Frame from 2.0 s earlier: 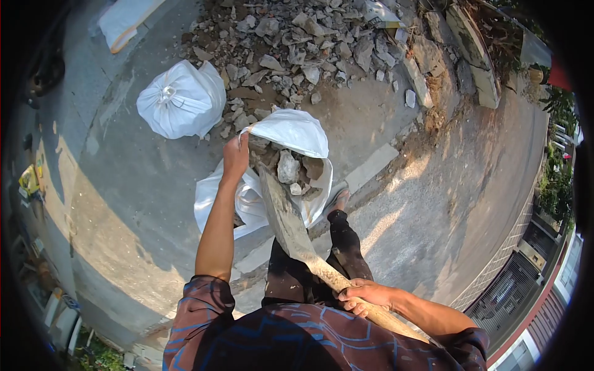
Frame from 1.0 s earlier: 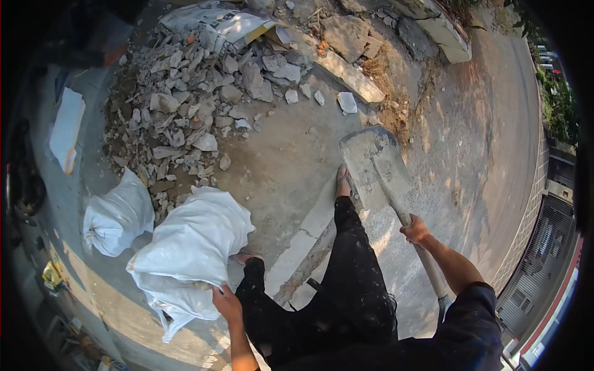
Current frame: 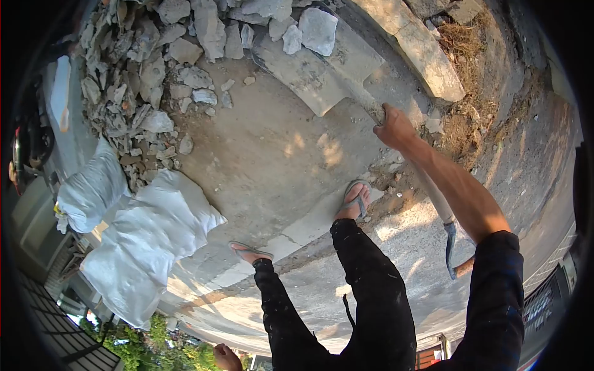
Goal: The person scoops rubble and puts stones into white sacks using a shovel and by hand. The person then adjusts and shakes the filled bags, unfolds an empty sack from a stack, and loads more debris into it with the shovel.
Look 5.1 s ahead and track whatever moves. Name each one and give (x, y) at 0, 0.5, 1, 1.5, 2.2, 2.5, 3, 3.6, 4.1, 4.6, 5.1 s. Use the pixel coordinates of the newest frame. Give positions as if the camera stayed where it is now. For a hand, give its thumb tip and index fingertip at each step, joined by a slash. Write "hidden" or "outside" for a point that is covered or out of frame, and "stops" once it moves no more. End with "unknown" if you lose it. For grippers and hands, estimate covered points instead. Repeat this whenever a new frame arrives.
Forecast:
metal shovel with wooden handle: (357, 91) (346, 90) (352, 80) (339, 94) (350, 144) (332, 218) outside (144, 355) (147, 365) outside (341, 117)
left hand: (224, 345)/(224, 345) (247, 343)/(248, 342) (251, 341)/(251, 341) (259, 342)/(261, 341) (252, 344)/(254, 343) (209, 352)/(209, 349) (140, 311)/(144, 305) (157, 306)/(158, 301) (157, 305)/(161, 304) (90, 291)/(78, 286) (77, 251)/(79, 249)
right hand: (379, 123)/(382, 105) (373, 134)/(380, 121) (379, 112)/(383, 94) (361, 136)/(365, 120) (366, 187)/(375, 164) (360, 275)/(364, 251) outside outside outside outside (357, 171)/(374, 147)

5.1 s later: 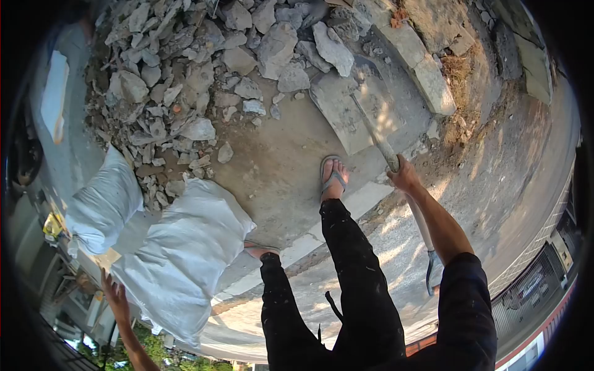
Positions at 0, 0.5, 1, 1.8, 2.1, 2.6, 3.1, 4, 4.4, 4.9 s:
metal shovel with wooden handle: (373, 130) (364, 112) (384, 113) (353, 287) (260, 361) outside outside outside outside outside
white woven sack of rubble: (186, 255) (187, 258) (187, 262) (187, 262) (190, 266) (175, 267) (168, 273) (181, 263) stops
large flat concrete slab: (333, 49) (330, 49) (325, 57) (229, 254) (156, 321) (164, 334) (151, 333) (170, 330) (173, 319) (173, 319)
rough concrete chunk with orange spot: hidden hidden hidden (263, 195) (140, 301) (142, 323) (130, 320) (145, 278) (127, 308) (145, 296)
left hand: (111, 278)/(111, 275) (107, 300)/(111, 301) (128, 317)/(123, 313) (161, 322)/(141, 323) (150, 316)/(149, 315) (146, 322)/(151, 317) (147, 319)/(149, 316) (155, 296)/(134, 272) (136, 324)/(115, 305) (148, 311)/(134, 300)
right hand: (388, 171)/(398, 153) (381, 139)/(385, 125) (401, 145)/(403, 125) (366, 354)/(371, 335) outside outside outside outside outside outside

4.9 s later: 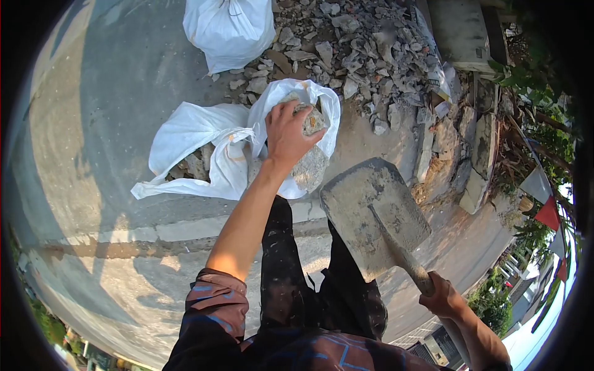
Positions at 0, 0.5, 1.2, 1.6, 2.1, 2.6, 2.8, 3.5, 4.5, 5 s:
metal shovel with wooden handle: (395, 249) (388, 155) (389, 123) stops
large flat concrete slab: (310, 169) (310, 169) (310, 169) (310, 169) (310, 159) (310, 161) (315, 153) (308, 151) stops
rough concrete chunk with orange spot: (309, 118) (301, 119) (287, 118) (299, 118) (309, 123) (306, 130) (302, 128) stops
left hand: (321, 129)/(311, 107) (310, 115)/(300, 90) (319, 116)/(277, 91) (315, 122)/(301, 89) (292, 165)/(324, 119) (295, 160)/(319, 133) (303, 153)/(318, 129) (258, 188)/(249, 177) (251, 186)/(255, 181) (236, 179)/(247, 168)
right hand: (422, 296)/(428, 275) (402, 177)/(402, 167) (366, 149)/(362, 145) (324, 129)/(331, 149) (325, 138)/(321, 146) (338, 153)/(331, 156) (360, 164)/(352, 169) (356, 159)/(368, 152) (258, 180)/(271, 158) (268, 188)/(271, 171)

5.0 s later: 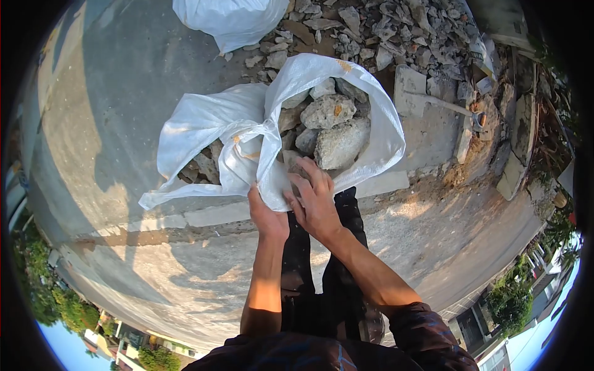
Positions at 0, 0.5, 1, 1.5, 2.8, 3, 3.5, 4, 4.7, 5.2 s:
white woven sack of rubble: (329, 128) (317, 136) (326, 135) (333, 114) (316, 114) (323, 112) (333, 126) (346, 137) (337, 155) (323, 164)
left hand: (253, 180)/(265, 164) (263, 172)/(268, 171) (313, 194)/(339, 192) (337, 212)/(335, 206) (294, 220)/(308, 227) (307, 210)/(323, 225) (321, 208)/(332, 224) (323, 234)/(332, 252) (290, 226)/(294, 246) (261, 222)/(264, 245)
right hand: (290, 191)/(293, 171) (332, 213)/(327, 197) (368, 165)/(369, 131) (340, 25)/(338, 18) (279, 33)/(283, 47) (319, 29)/(325, 39) (394, 46)/(395, 59) (443, 80)/(445, 89) (437, 142)/(441, 154) (426, 166)/(424, 175)

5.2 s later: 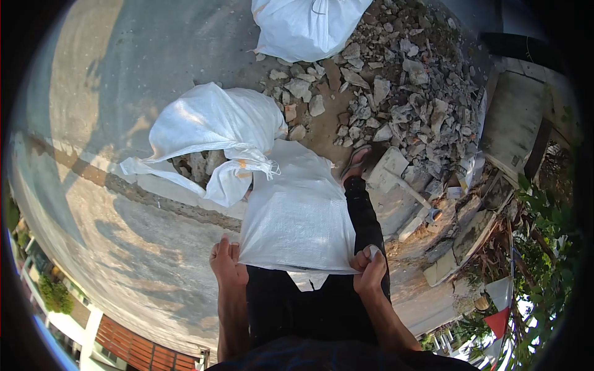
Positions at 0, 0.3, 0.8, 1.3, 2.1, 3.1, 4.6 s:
white woven sack of rubble: (297, 211) (304, 205) (300, 209) (302, 220) (308, 210) (295, 199) (311, 204)
left hand: (223, 232)/(220, 254) (236, 228)/(233, 248) (229, 238)/(236, 246) (249, 239)/(251, 223) (254, 232)/(259, 220) (220, 304)/(212, 291) (117, 274)/(121, 266)
right hand: (373, 247)/(369, 253) (377, 234)/(371, 239) (393, 216)/(383, 201) (296, 136)/(289, 131) (376, 269)/(382, 241) (380, 239)/(373, 224) (246, 306)/(241, 306)

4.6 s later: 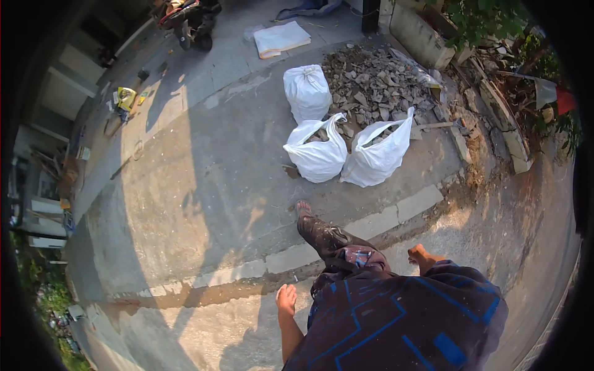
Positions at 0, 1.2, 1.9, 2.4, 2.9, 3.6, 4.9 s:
empty white sack with orange trim: hidden hidden hidden hidden (275, 38) (277, 34) (245, 52)
left hand: (281, 285)/(284, 281) (159, 108)/(161, 111) (255, 50)/(257, 49) (268, 44)/(271, 42) (264, 33)/(263, 34) (258, 36)/(261, 35) (262, 39)/(266, 38)
right hand: (410, 249)/(407, 253) (255, 129)/(252, 131) (273, 52)/(270, 53) (272, 41)/(270, 43) (271, 39)/(269, 41) (264, 33)/(264, 34) (221, 47)/(222, 47)

